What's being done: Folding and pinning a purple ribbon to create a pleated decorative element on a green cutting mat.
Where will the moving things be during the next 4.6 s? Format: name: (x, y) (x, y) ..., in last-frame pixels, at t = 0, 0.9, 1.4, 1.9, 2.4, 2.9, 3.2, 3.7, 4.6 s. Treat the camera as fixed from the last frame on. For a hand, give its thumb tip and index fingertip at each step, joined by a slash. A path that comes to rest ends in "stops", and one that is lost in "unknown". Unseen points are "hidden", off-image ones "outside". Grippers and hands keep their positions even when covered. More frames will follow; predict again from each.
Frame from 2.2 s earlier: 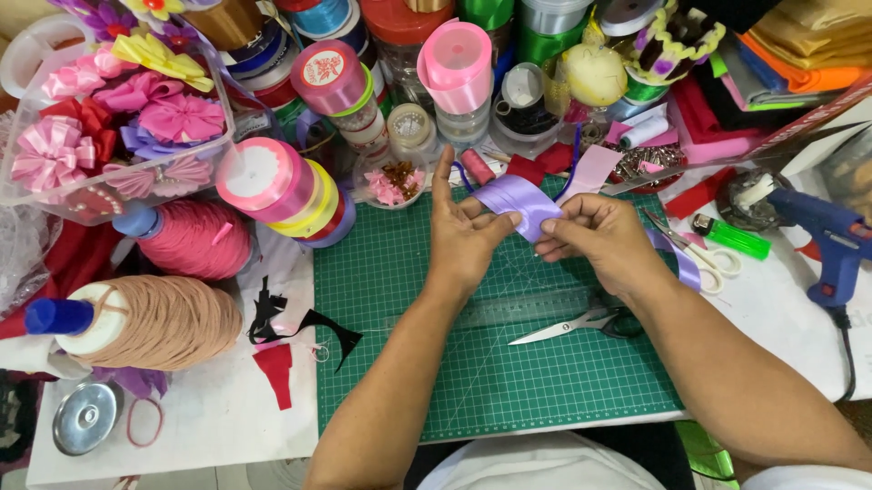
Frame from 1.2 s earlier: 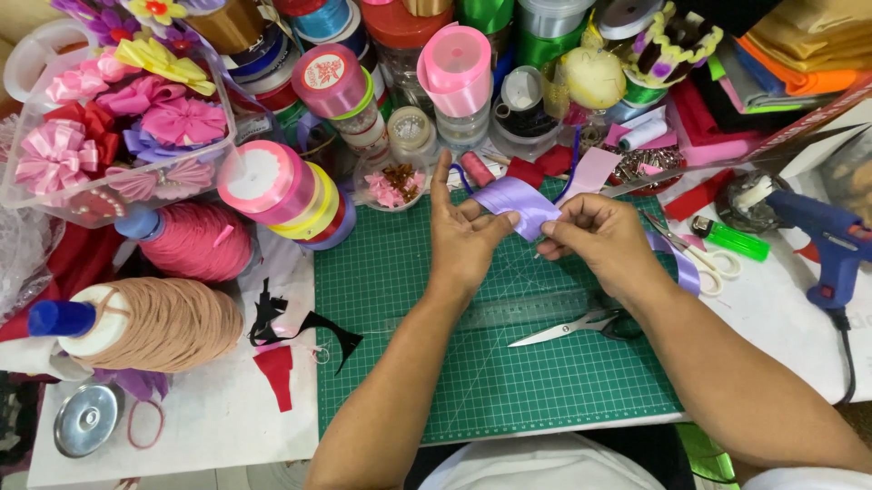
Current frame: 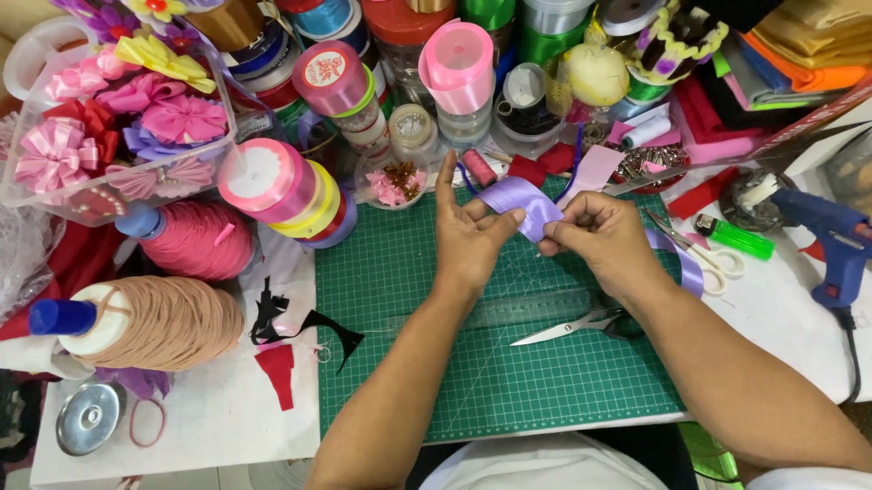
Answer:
right hand: (544, 227)/(554, 230) (541, 228)/(549, 229) (542, 222)/(546, 226) (544, 223)/(544, 227) (544, 224)/(544, 225) (532, 225)/(535, 232) (533, 226)/(538, 234) (527, 240)/(535, 241) (529, 239)/(533, 244)

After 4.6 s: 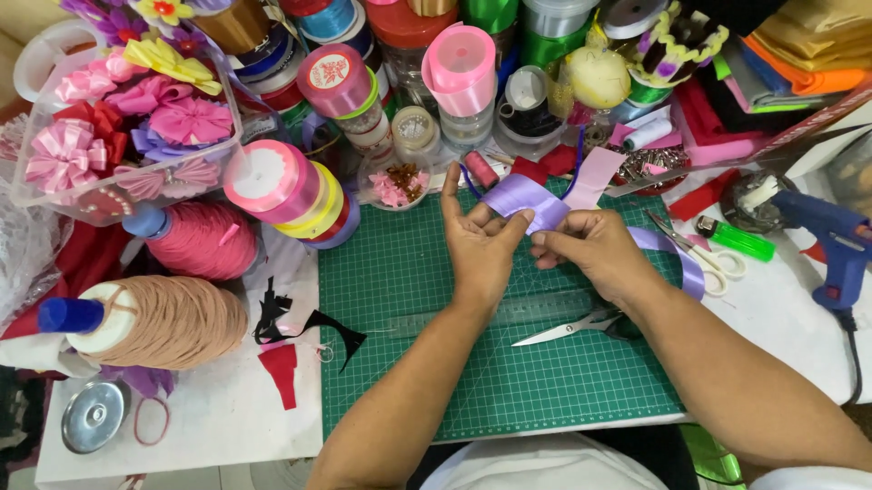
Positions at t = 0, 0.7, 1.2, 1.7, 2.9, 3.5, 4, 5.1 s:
purple satin ribbon: (527, 201) (525, 200) (521, 199) (524, 200) (492, 190) (490, 192) (488, 192) (481, 189)
left hand: (528, 217)/(454, 170) (526, 216)/(452, 172) (521, 215)/(449, 177) (523, 215)/(450, 177) (506, 212)/(442, 168) (498, 210)/(428, 173) (500, 209)/(429, 173) (495, 206)/(423, 168)
right hand: (531, 239)/(534, 245) (531, 238)/(534, 242) (534, 222)/(536, 234) (537, 221)/(539, 227) (549, 117)/(553, 127) (561, 123)/(568, 129) (553, 104)/(559, 116) (574, 103)/(586, 105)

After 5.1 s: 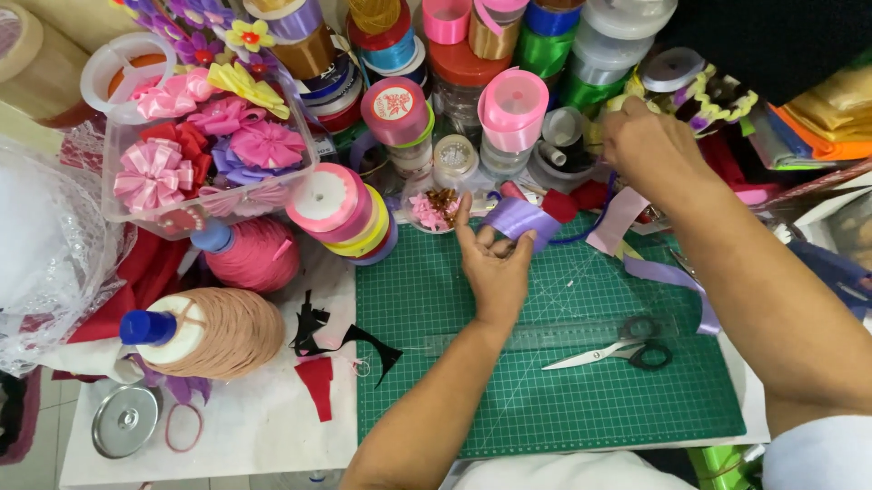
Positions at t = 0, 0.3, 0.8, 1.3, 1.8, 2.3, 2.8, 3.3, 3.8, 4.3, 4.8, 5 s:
purple satin ribbon: (522, 220) (519, 220) (535, 225) (541, 227) (530, 218) (545, 232) (545, 233) (547, 235) (547, 239) stops
black bobby pin: hidden hidden (599, 225) (574, 238) (550, 268) (560, 277) (558, 276) (558, 275) (556, 270) (554, 265) (557, 260) (557, 256)
left hand: (534, 237)/(467, 197) (531, 237)/(464, 197) (544, 244)/(507, 200) (551, 249)/(513, 201) (537, 227)/(473, 202) (553, 241)/(485, 224) (554, 243)/(486, 226) (560, 246)/(486, 229) (561, 250)/(481, 232) (559, 252)/(480, 234) stops
right hand: (610, 144)/(620, 146) (614, 163)/(614, 159) (577, 226)/(576, 224) (573, 250)/(574, 234) (564, 283)/(560, 277) (563, 294)/(567, 292) (560, 293)/(565, 286) (553, 294)/(558, 285) (545, 290)/(551, 281) (543, 284)/(550, 276) (543, 279)/(551, 273) (549, 277)/(561, 266)

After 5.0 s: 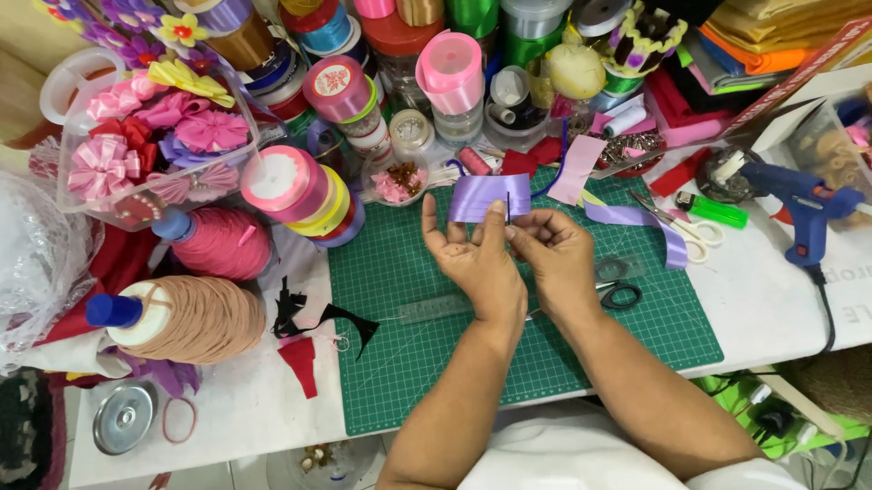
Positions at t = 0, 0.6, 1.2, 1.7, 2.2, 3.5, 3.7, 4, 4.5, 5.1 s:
purple satin ribbon: (489, 195) (490, 198) (500, 202) (508, 205) (528, 208) (454, 227) (461, 224) (466, 223) (464, 216) (432, 210)
black bobby pin: (508, 208) (509, 204) (524, 205) (533, 208) (550, 216) (485, 232) (489, 235) (494, 234) (498, 232) (535, 115)
left hand: (502, 204)/(431, 197) (502, 205)/(433, 199) (512, 211)/(441, 200) (521, 212)/(450, 197) (544, 221)/(470, 192) (467, 239)/(396, 218) (474, 236)/(401, 216) (478, 233)/(407, 215) (476, 225)/(404, 211) (442, 219)/(370, 212)
right hand: (504, 229)/(514, 217) (508, 233)/(523, 210) (511, 229)/(531, 202) (543, 206)/(544, 201) (554, 207)/(555, 206) (477, 257)/(482, 257) (481, 258)/(488, 260) (484, 257)/(489, 255) (491, 248)/(495, 245) (541, 128)/(536, 119)

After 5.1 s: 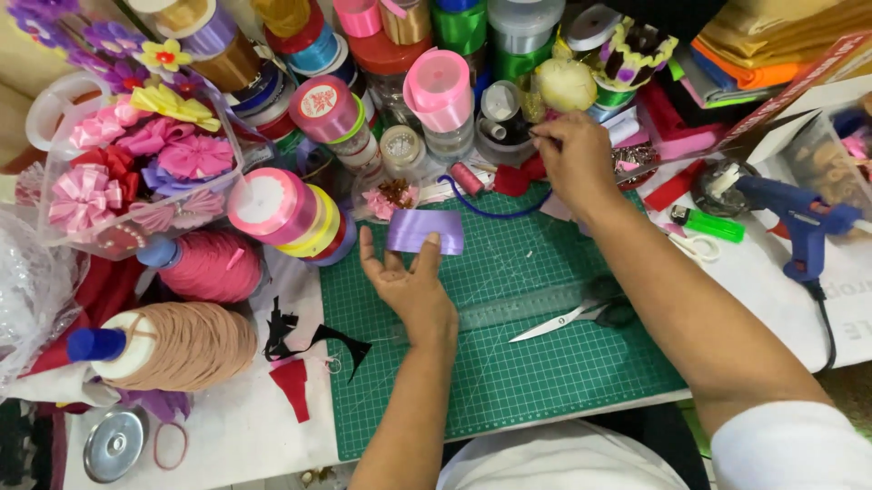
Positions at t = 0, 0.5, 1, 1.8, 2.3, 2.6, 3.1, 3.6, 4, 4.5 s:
purple satin ribbon: (425, 230) (455, 247) (460, 250) (455, 247) (474, 257) (482, 256) stops
silver metal hair clip: hidden hidden hidden (557, 222) (526, 299) (529, 291) (529, 284) (524, 278) stops
left hand: (435, 239)/(362, 233) (462, 257)/(396, 239) (468, 258)/(404, 237) (462, 257)/(398, 239) (483, 267)/(416, 243) (492, 264)/(424, 239) (492, 265)/(420, 243) (495, 269)/(417, 246) stops
right hand: (535, 143)/(530, 134) (637, 164)/(630, 152) (610, 175)/(631, 182) (567, 234)/(559, 215) (531, 315)/(532, 298) (531, 310)/(531, 299) (529, 300)/(528, 297) (525, 295)/(525, 294) stops

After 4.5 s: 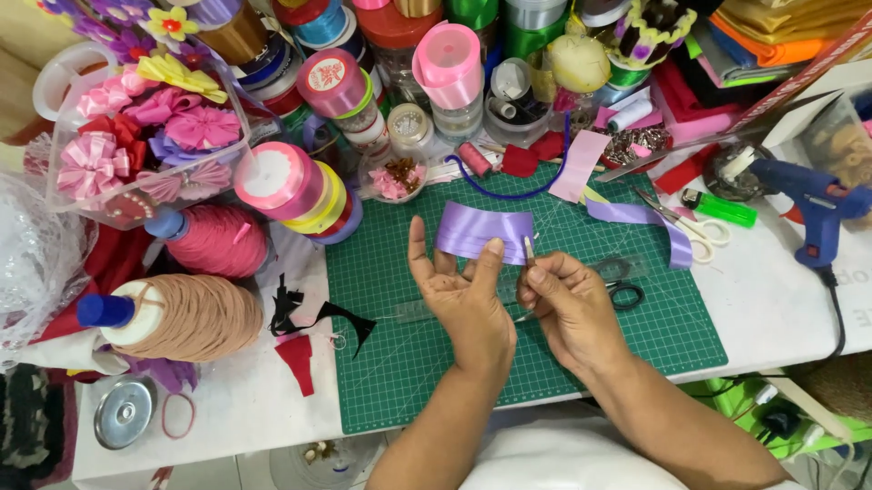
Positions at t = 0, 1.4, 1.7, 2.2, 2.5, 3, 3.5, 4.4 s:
purple satin ribbon: (485, 233) (492, 237) (475, 226) (452, 228) stops
silver metal hair clip: (529, 252) (530, 257) (508, 250) (496, 248) (498, 248) (495, 246) hidden hidden
left hand: (496, 246)/(416, 224) (499, 249)/(433, 224) (482, 234)/(419, 207) (440, 233)/(392, 220) (417, 237)/(381, 226) (412, 237)/(386, 214) (464, 264)/(443, 214) (469, 272)/(441, 225)
right hand: (528, 270)/(528, 273) (536, 259)/(531, 241) (501, 248)/(507, 235) (488, 241)/(494, 233) (492, 243)/(494, 231) (503, 238)/(502, 215) (488, 286)/(470, 237) (482, 302)/(470, 243)

